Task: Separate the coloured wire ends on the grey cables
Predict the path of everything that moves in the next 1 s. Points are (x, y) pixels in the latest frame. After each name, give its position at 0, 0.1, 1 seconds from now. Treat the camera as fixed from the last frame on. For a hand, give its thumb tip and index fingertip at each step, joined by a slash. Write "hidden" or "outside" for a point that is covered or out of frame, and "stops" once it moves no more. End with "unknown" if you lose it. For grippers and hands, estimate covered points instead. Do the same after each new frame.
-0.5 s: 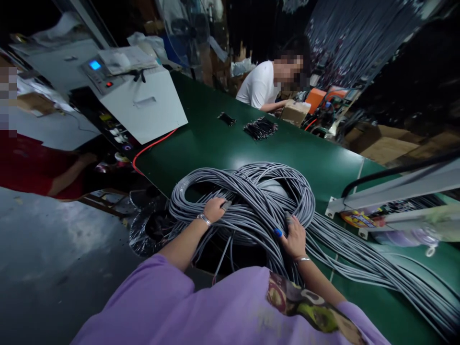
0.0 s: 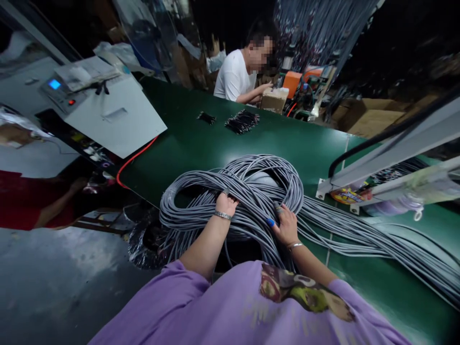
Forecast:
looped bundle of grey cables: (241, 194) (242, 196) (251, 204)
left hand: (228, 189)/(230, 186) (231, 185)/(234, 183) (268, 213)/(276, 214)

